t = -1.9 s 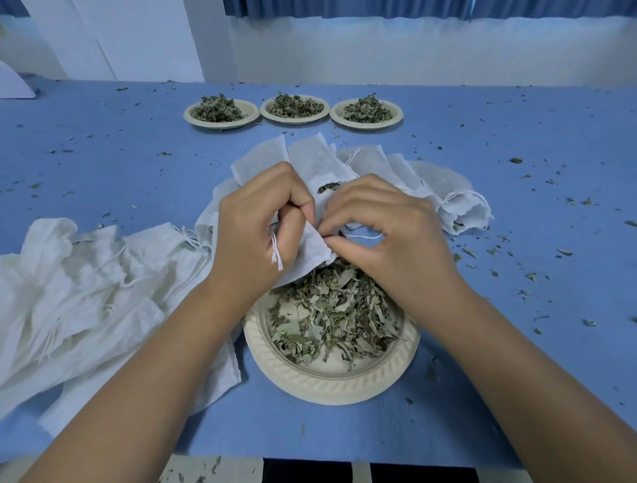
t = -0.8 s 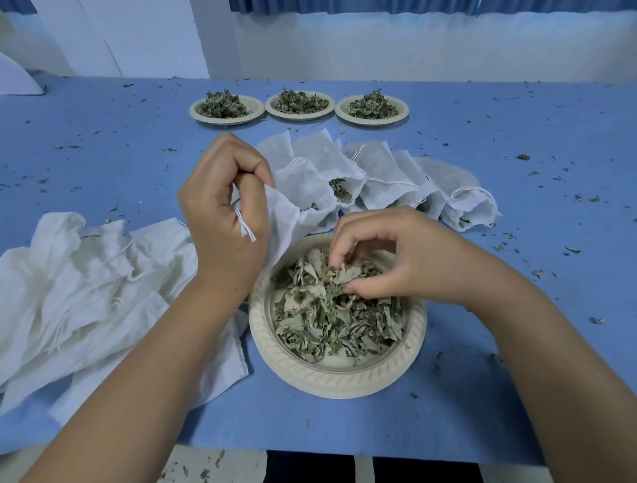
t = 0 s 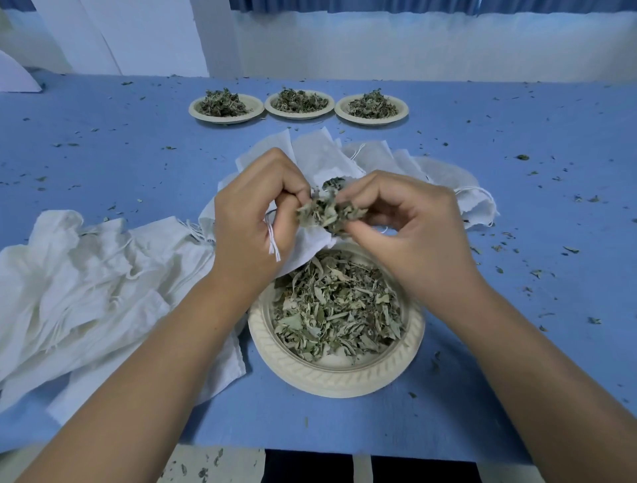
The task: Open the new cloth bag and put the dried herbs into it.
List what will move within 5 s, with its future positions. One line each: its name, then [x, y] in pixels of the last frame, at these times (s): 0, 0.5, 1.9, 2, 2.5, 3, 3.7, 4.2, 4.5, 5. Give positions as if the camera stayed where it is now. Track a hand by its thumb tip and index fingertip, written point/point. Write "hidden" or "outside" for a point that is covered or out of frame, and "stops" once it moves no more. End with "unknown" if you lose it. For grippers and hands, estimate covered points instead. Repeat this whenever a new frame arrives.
white cloth drawstring bag: [305, 243] [309, 248] [292, 234] [289, 236] [283, 236] [299, 255] [297, 253] [295, 252] [281, 241] [299, 243]
clump of dried herbs: hidden hidden hidden hidden [343, 242] [335, 240] [312, 237] hidden hidden hidden
left hand: [281, 183]/[308, 199] [292, 189]/[314, 206] [265, 189]/[291, 202] [263, 194]/[288, 209] [254, 199]/[277, 212] [277, 201]/[297, 229] [273, 196]/[294, 226] [272, 199]/[292, 222] [259, 197]/[268, 208] [285, 201]/[303, 223]
right hand: [343, 222]/[345, 220] [320, 232]/[315, 205] [346, 228]/[340, 216] [331, 291]/[319, 258] [328, 253]/[319, 233] [315, 241]/[309, 227] [323, 236]/[334, 230] [301, 266]/[296, 241] [300, 252]/[311, 240] [311, 276]/[295, 255]

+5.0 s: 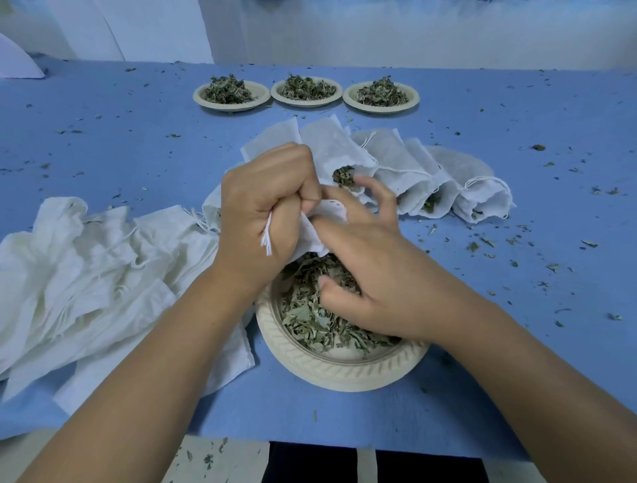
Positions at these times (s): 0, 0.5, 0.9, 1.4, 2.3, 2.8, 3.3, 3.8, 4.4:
white cloth drawstring bag: [310, 233] [305, 222] [306, 221] [301, 225] [314, 245] [311, 242] [308, 235] [317, 239] [308, 234]
clump of dried herbs: hidden [344, 280] [348, 270] [339, 251] [336, 235] [336, 237] hidden hidden hidden
left hand: [295, 189]/[314, 212] [273, 186]/[298, 205] [274, 186]/[299, 200] [270, 187]/[299, 199] [299, 187]/[317, 221] [293, 190]/[311, 218] [284, 191]/[304, 213] [292, 186]/[313, 216] [277, 190]/[302, 208]
right hand: [321, 267]/[305, 245] [322, 298]/[301, 273] [328, 296]/[301, 258] [345, 251]/[323, 237] [347, 226]/[325, 205] [341, 204]/[326, 243] [328, 243]/[330, 229] [333, 209]/[327, 212] [372, 172]/[385, 261]

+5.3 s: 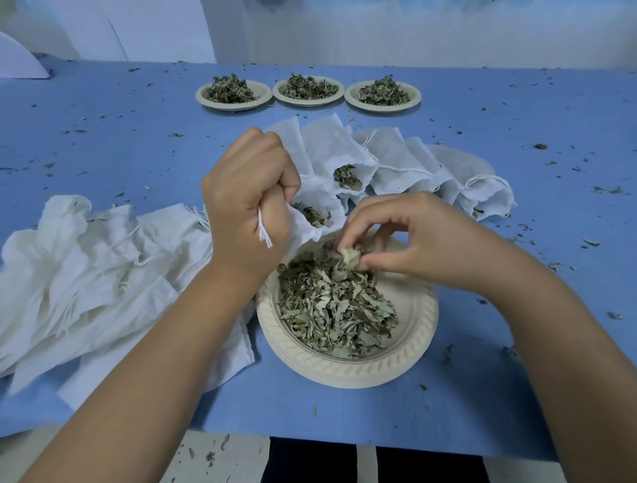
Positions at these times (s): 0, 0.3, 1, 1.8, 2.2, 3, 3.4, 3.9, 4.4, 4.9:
white cloth drawstring bag: [305, 225] [309, 226] [311, 236] [322, 248] [308, 233] [310, 242] [305, 224] [307, 226] [310, 234] [311, 236]
clump of dried herbs: [349, 258] [355, 279] [357, 205] [330, 235] [328, 222] hidden hidden hidden hidden hidden
clump of dried herbs: hidden hidden hidden hidden hidden hidden hidden [337, 287] [359, 214] [333, 223]
left hand: [273, 184]/[295, 201] [277, 184]/[298, 203] [288, 187]/[310, 209] [303, 188]/[319, 222] [284, 186]/[306, 207] [296, 179]/[307, 213] [273, 183]/[295, 203] [275, 185]/[297, 204] [288, 184]/[310, 209] [290, 181]/[315, 208]
right hand: [350, 267]/[336, 252] [341, 305]/[323, 279] [352, 209]/[358, 183] [335, 219]/[324, 223] [319, 251]/[309, 220] [319, 227]/[308, 250] [357, 192]/[362, 277] [320, 308]/[308, 296] [351, 216]/[353, 191] [334, 228]/[344, 197]

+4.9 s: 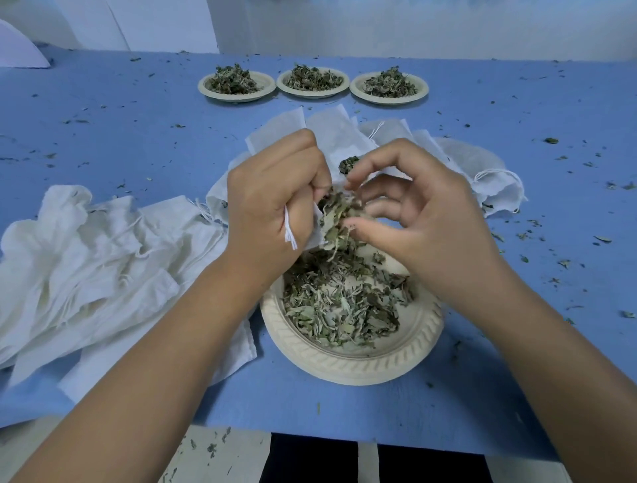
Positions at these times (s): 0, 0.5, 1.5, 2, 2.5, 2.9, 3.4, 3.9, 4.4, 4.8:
white cloth drawstring bag: [316, 229] [316, 231] [322, 230] [320, 225] [315, 221] [314, 218] [318, 221] [313, 217] [329, 225] [331, 235]
clump of dried herbs: [339, 216] [333, 208] [336, 200] [328, 208] hidden hidden hidden hidden hidden hidden
clump of dried herbs: hidden hidden hidden hidden hidden hidden [360, 288] [376, 235] [353, 215] [347, 232]
left hand: [295, 172]/[321, 200] [293, 174]/[315, 198] [297, 177]/[320, 201] [291, 177]/[317, 197] [285, 176]/[312, 194] [283, 176]/[309, 192] [290, 176]/[316, 195] [282, 176]/[310, 188] [300, 183]/[327, 204] [313, 182]/[330, 209]
right hand: [340, 221]/[351, 189] [339, 208]/[337, 193] [331, 217]/[332, 189] [375, 182]/[344, 199] [339, 203]/[340, 211] [377, 168]/[370, 221] [353, 327]/[323, 283] [359, 255]/[349, 237] [348, 226]/[332, 201] [355, 230]/[329, 214]

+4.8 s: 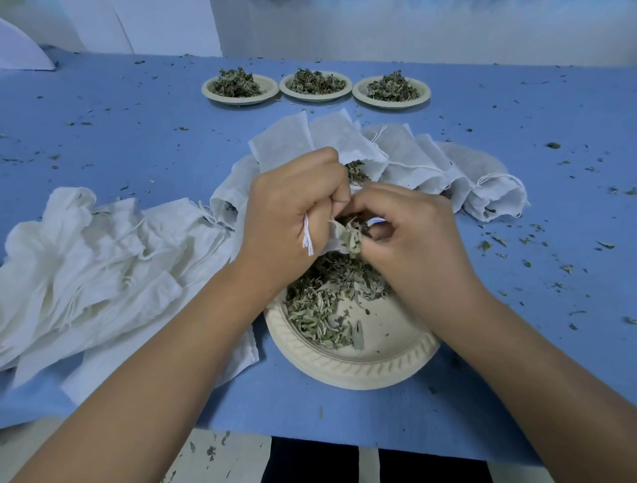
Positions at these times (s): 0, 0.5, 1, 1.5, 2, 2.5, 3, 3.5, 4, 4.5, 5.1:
white cloth drawstring bag: [334, 238] [334, 239] [334, 242] [322, 228] [316, 217] [322, 227] [323, 226] [329, 239] [331, 231] [326, 229] [315, 216]
clump of dried herbs: hidden hidden hidden hidden [337, 319] [373, 195] [339, 213] [337, 213] [356, 194] hidden hidden
left hand: [317, 186]/[334, 212] [312, 192]/[332, 215] [320, 198]/[334, 220] [300, 185]/[317, 194] [283, 184]/[305, 187] [293, 189]/[317, 199] [299, 183]/[321, 195] [311, 184]/[332, 212] [300, 186]/[325, 204] [301, 180]/[322, 191] [280, 177]/[304, 181]
right hand: [358, 233]/[332, 217] [355, 226]/[336, 226] [331, 257]/[321, 261] [345, 207]/[328, 222] [323, 339]/[306, 329] [372, 198]/[387, 172] [338, 232]/[325, 206] [344, 210]/[351, 191] [372, 180]/[390, 157] [365, 195]/[324, 218] [345, 225]/[342, 265]

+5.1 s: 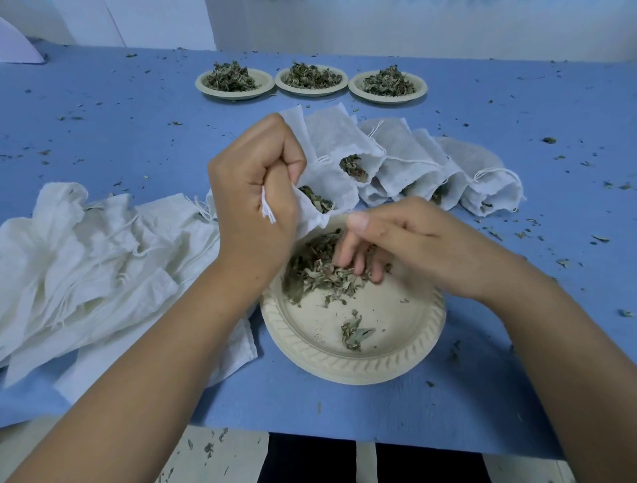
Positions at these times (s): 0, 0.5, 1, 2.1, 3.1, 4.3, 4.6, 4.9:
white cloth drawstring bag: [313, 210] [313, 209] [320, 219] [329, 231] [324, 226] [318, 219] [318, 222] [312, 214]
clump of dried herbs: hidden [348, 262] [386, 198] [337, 218] hidden hidden hidden hidden
clump of dried herbs: hidden hidden [330, 273] [330, 273] [330, 273] [324, 270] [331, 274] [330, 294]
left hand: [277, 171]/[300, 175] [277, 171]/[303, 176] [288, 181]/[315, 194] [305, 181]/[329, 199] [302, 180]/[324, 199] [286, 179]/[312, 186] [289, 179]/[314, 195] [270, 170]/[294, 177]
right hand: [342, 219]/[340, 260] [334, 281]/[326, 271] [376, 193]/[375, 180] [355, 193]/[335, 210] [336, 207]/[336, 221] [357, 260]/[353, 289] [336, 313]/[317, 258] [321, 323]/[294, 287]

